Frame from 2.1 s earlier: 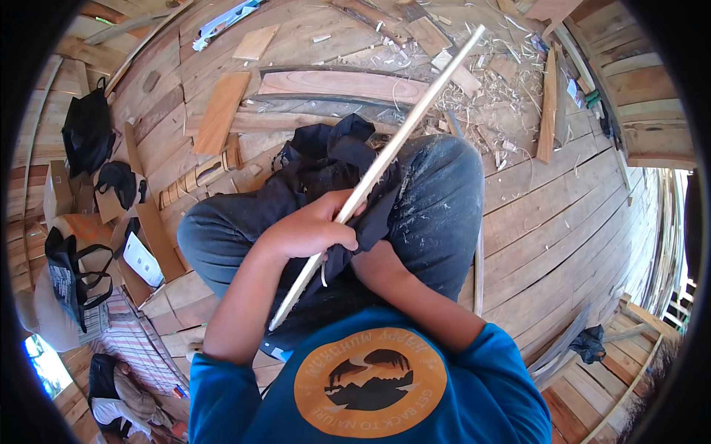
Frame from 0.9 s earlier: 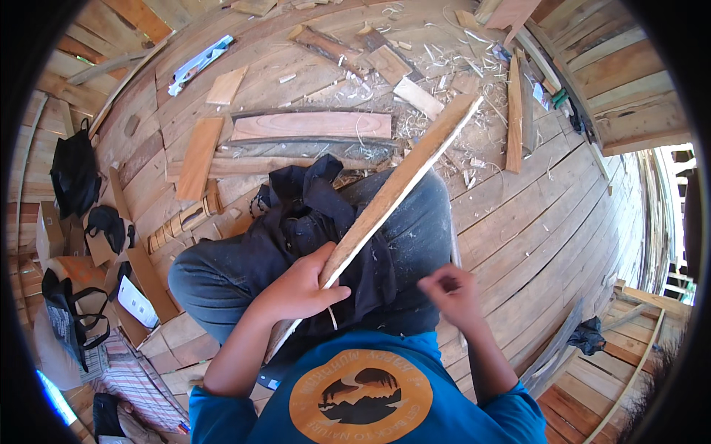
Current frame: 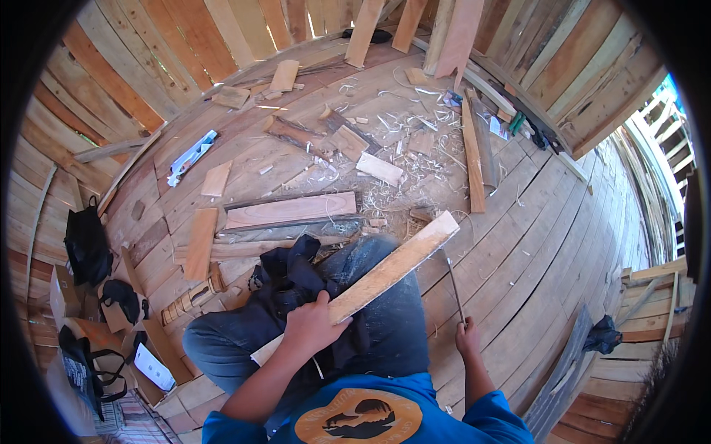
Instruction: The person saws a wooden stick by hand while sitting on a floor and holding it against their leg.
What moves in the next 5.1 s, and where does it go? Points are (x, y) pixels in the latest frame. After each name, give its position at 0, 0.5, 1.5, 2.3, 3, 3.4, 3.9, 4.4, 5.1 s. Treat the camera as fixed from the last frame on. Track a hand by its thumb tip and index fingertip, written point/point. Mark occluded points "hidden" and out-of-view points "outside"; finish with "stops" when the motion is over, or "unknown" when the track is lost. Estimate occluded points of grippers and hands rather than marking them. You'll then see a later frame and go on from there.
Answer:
long flat wooden stick: (364, 291) (369, 278) (369, 284) (366, 283) (370, 282) (374, 280) (373, 281) stops
hand saw with long wooden handle: (450, 270) (447, 282) (440, 248) (416, 228) (383, 243) (370, 292) (380, 288) (397, 270) (397, 276)
left hand: (349, 321)/(325, 306) (354, 310)/(329, 300) (346, 329)/(324, 303) (330, 334)/(320, 319) (337, 335)/(333, 324) (344, 334)/(340, 318) (348, 336)/(338, 324) (346, 338)/(338, 322) (347, 331)/(341, 316)
right hand: (460, 322)/(464, 323) (465, 325)/(470, 328) (469, 302)/(471, 305) (429, 290)/(434, 282) (419, 285)/(425, 275) (419, 315)/(443, 310) (425, 309)/(448, 309) (433, 293)/(460, 295) (440, 279)/(467, 280)

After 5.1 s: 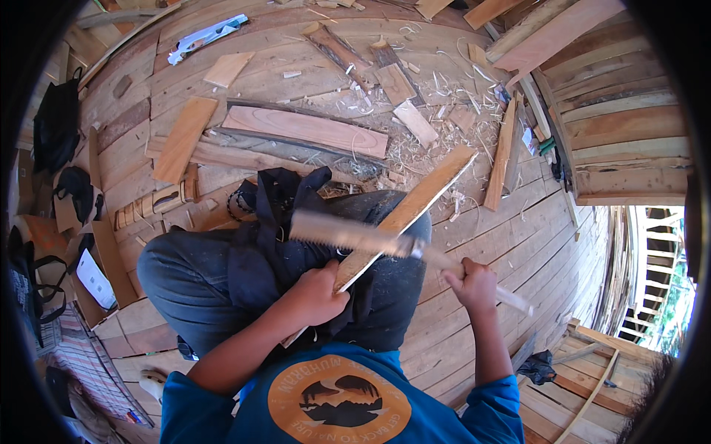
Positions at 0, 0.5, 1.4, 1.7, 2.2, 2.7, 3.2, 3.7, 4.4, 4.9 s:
hand saw with long wooden handle: (420, 250) (399, 255) (465, 227) (407, 248) (408, 250) (397, 259) (428, 225) (455, 209) (447, 239) (421, 249)
left hand: (341, 292)/(335, 271) (335, 299)/(326, 280) (336, 299)/(329, 277) (332, 299)/(326, 276) (333, 300)/(324, 273) (333, 296)/(326, 273) (333, 298)/(327, 269) (331, 298)/(332, 272) (330, 305)/(331, 293) (339, 299)/(346, 285)
right hand: (449, 264)/(469, 274) (432, 276)/(452, 285) (474, 255)/(486, 272) (432, 269)/(451, 277) (425, 279)/(448, 281) (431, 277)/(454, 285) (450, 251)/(465, 263) (464, 238)/(476, 253) (463, 266)/(473, 276) (440, 277)/(464, 284)

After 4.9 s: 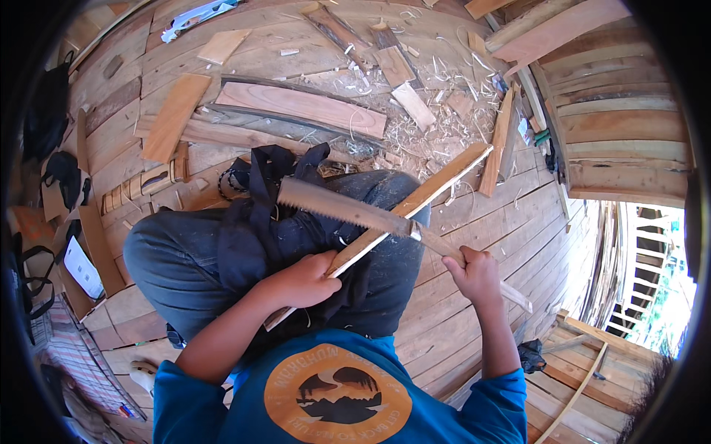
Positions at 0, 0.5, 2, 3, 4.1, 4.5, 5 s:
long flat wooden stick: (380, 231) (370, 229) (370, 227) (381, 233) (389, 238) (388, 244) (390, 239)
hand saw with long wooden handle: (418, 231) (388, 240) (394, 238) (475, 213) (482, 237) (421, 254) (420, 263)
left hand: (335, 281)/(341, 267) (336, 278)/(342, 272) (332, 280)/(348, 263) (347, 285)/(330, 264) (332, 285)/(316, 282) (332, 288)/(317, 279) (335, 287)/(321, 278)
right hand: (438, 259)/(461, 267) (422, 267)/(448, 272) (428, 259)/(451, 266) (471, 248)/(471, 260) (476, 267)/(480, 282) (428, 284)/(443, 290) (431, 289)/(453, 293)

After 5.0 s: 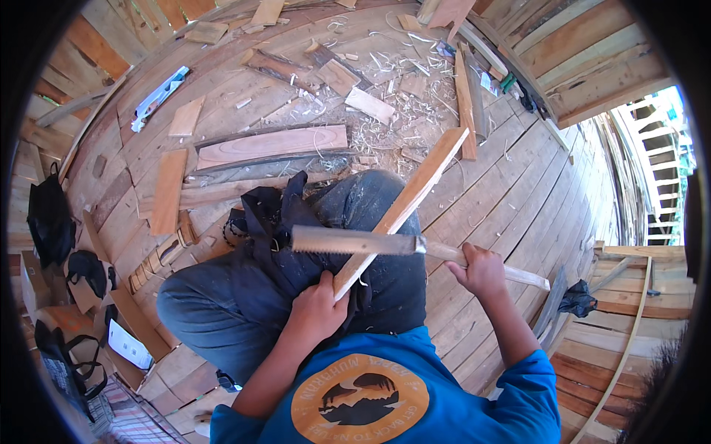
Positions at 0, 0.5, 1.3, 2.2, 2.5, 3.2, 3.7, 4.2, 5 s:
hand saw with long wooden handle: (422, 245) (494, 203) (461, 186) (404, 258) (448, 211) (475, 198) (421, 235) (418, 243) (406, 248)
right hand: (440, 266)/(465, 263) (502, 231)/(512, 245) (456, 220)/(468, 223) (404, 268)/(428, 259) (440, 226)/(466, 220) (465, 210)/(484, 209) (420, 250)/(446, 223) (415, 258)/(441, 235) (417, 244)/(442, 230)

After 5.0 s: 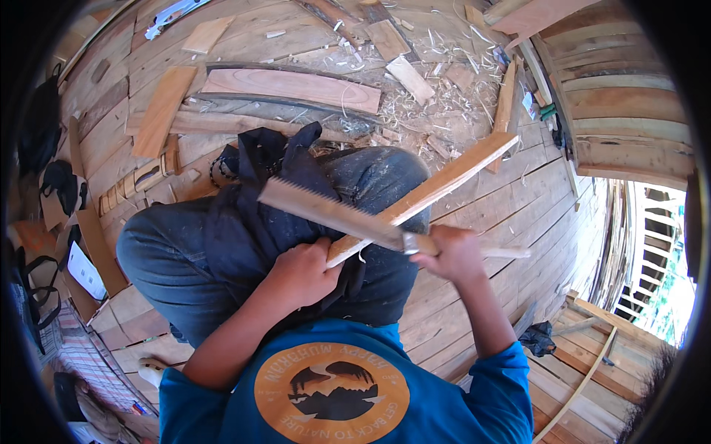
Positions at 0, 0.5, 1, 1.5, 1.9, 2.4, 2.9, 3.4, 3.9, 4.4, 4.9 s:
long flat wooden stick: (392, 218) (393, 216) (392, 212) (389, 206) (385, 199) (390, 196) (395, 194) (396, 192) (393, 194) (387, 191) (387, 190)
hand saw with long wooden handle: (409, 243) (416, 237) (409, 269) (416, 247) (418, 245) (427, 215) (426, 223) (444, 206) (424, 207) (425, 200) (440, 185)
left hand: (338, 260)/(327, 253) (339, 260)/(327, 256) (343, 261)/(324, 258) (346, 259)/(332, 256) (346, 254)/(328, 250) (351, 252)/(328, 245) (361, 251)/(330, 240) (359, 255)/(334, 243) (353, 259)/(332, 247) (351, 255)/(332, 243) (348, 256)/(331, 244)
right hand: (422, 244)/(451, 236) (415, 246)/(426, 244) (402, 282)/(420, 285) (408, 261)/(427, 264) (416, 261)/(424, 259) (414, 236)/(431, 222) (424, 229)/(425, 219) (456, 206)/(468, 214) (418, 218)/(436, 219) (420, 209)/(442, 213) (432, 193)/(452, 201)

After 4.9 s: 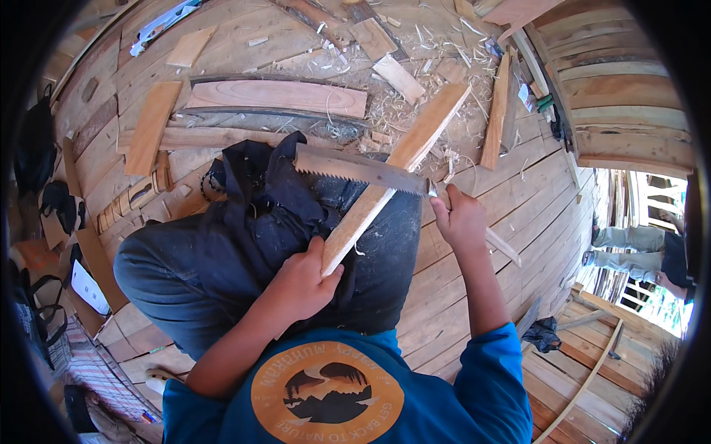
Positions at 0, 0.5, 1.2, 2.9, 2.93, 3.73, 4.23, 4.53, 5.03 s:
long flat wooden stick: (374, 198) (373, 194) (368, 196) (369, 190) (367, 190) (385, 202) (389, 205) (385, 207) (391, 202)
hand saw with long wooden handle: (431, 189) (433, 183) (419, 184) (402, 184) (388, 194) (438, 199) (461, 176) (430, 184) (454, 158)
left hand: (337, 267)/(321, 255) (337, 267)/(321, 253) (330, 269)/(318, 252) (329, 276)/(323, 259) (328, 280)/(323, 269) (354, 276)/(345, 279) (361, 275)/(353, 277) stops
right hand: (422, 198)/(444, 204) (426, 193)/(448, 197) (408, 197)/(435, 195) (404, 190)/(428, 189) (393, 202)/(419, 198) (433, 209)/(462, 211) (450, 190)/(473, 202) (429, 196)/(452, 202) (449, 169)/(468, 182)

